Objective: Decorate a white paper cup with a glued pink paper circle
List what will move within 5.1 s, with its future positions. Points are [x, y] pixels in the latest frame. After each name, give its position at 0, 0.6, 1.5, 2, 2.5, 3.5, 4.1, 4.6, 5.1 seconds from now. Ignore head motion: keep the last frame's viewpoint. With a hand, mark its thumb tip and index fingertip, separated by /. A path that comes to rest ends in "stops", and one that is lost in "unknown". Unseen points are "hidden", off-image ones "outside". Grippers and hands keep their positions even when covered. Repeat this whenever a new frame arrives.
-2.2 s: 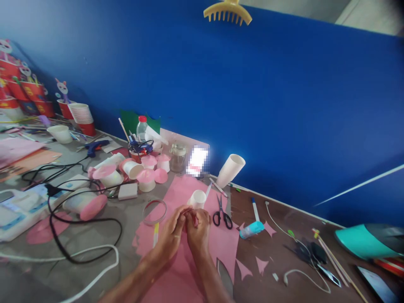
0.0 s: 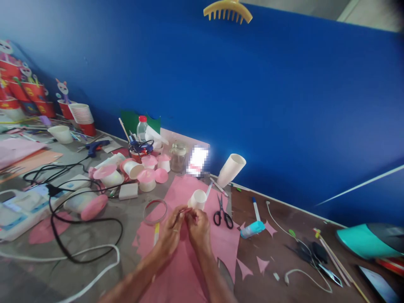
left hand: [185, 212]/[189, 209] [185, 212]/[189, 208] [185, 212]/[189, 208] [184, 211]/[188, 208] [184, 209]/[188, 207] [179, 209]/[177, 203] [184, 219]/[192, 218] [182, 215]/[188, 215] [181, 215]/[187, 218]
right hand: [189, 212]/[187, 216] [189, 212]/[188, 219] [189, 212]/[187, 218] [187, 213]/[186, 216] [194, 208]/[194, 208] [195, 208]/[188, 215] [194, 211]/[190, 214] [189, 213]/[186, 219] [188, 214]/[184, 219]

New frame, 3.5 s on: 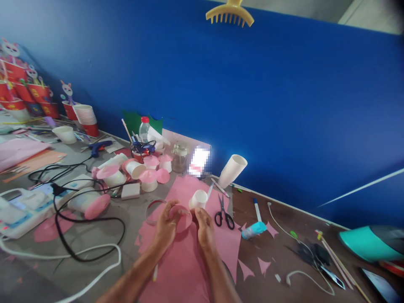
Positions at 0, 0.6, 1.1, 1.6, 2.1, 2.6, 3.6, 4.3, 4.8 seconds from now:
left hand: [181, 209]/[179, 203] [185, 219]/[194, 218] [184, 215]/[190, 215] [183, 215]/[188, 218] [183, 215]/[187, 221] [181, 214]/[186, 219] [180, 209]/[179, 212] unknown
right hand: [196, 208]/[190, 215] [196, 212]/[192, 215] [191, 213]/[188, 219] [189, 214]/[186, 219] [189, 214]/[185, 220] [190, 213]/[188, 220] [195, 213]/[194, 218] stops

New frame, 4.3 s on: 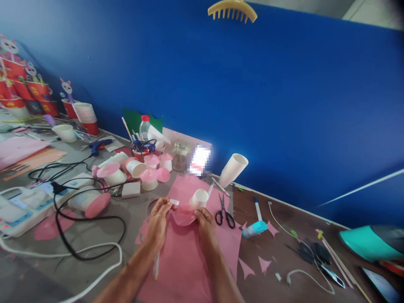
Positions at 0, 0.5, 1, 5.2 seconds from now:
pink paper circle: [184, 216] [185, 216] [185, 216] [202, 196]
small white piece of tape: [179, 206] [176, 206] [168, 201] hidden
right hand: [195, 212]/[195, 217] [196, 211]/[196, 217] [196, 211]/[196, 216] [209, 190]/[207, 191]

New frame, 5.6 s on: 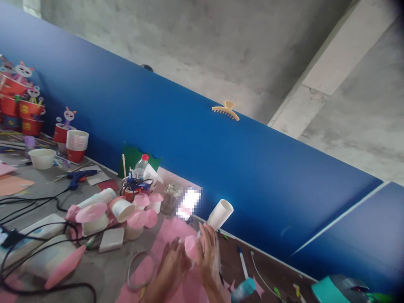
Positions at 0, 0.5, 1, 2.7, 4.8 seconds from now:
pink paper circle: [191, 247] [191, 246] [192, 247] [187, 234] [126, 244]
white paper cup: [189, 258] [188, 258] [190, 259] [190, 248] [125, 261]
left hand: [184, 261]/[187, 245] [182, 261]/[187, 246] [184, 261]/[186, 244] [187, 247]/[186, 238] [124, 258]/[119, 247]
right hand: [198, 239]/[198, 227] [188, 246]/[192, 231] [197, 237]/[197, 230] [208, 262]/[205, 253] [197, 258]/[196, 248]

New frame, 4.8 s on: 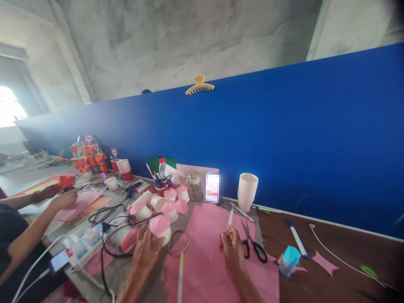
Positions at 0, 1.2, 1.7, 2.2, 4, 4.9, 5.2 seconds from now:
white paper cup: [163, 236] [156, 240] stops
left hand: [161, 234]/[158, 227] [198, 234]/[195, 232] [204, 224]/[203, 225] unknown
right hand: [223, 231]/[225, 224] [221, 232]/[223, 226] [220, 232]/[221, 228] [219, 233]/[221, 228] [228, 224]/[224, 236] [214, 231]/[217, 242] [216, 229]/[217, 241]

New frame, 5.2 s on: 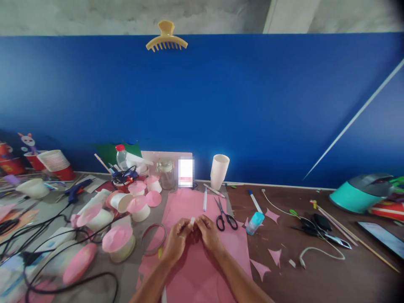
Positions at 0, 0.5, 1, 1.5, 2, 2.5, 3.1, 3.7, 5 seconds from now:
right hand: [195, 216]/[196, 228] [193, 221]/[196, 227] [196, 219]/[199, 227] [193, 220]/[196, 229] [200, 219]/[202, 217] [196, 227]/[192, 230] [195, 225]/[193, 230] [194, 227]/[190, 230] [195, 223]/[190, 227]

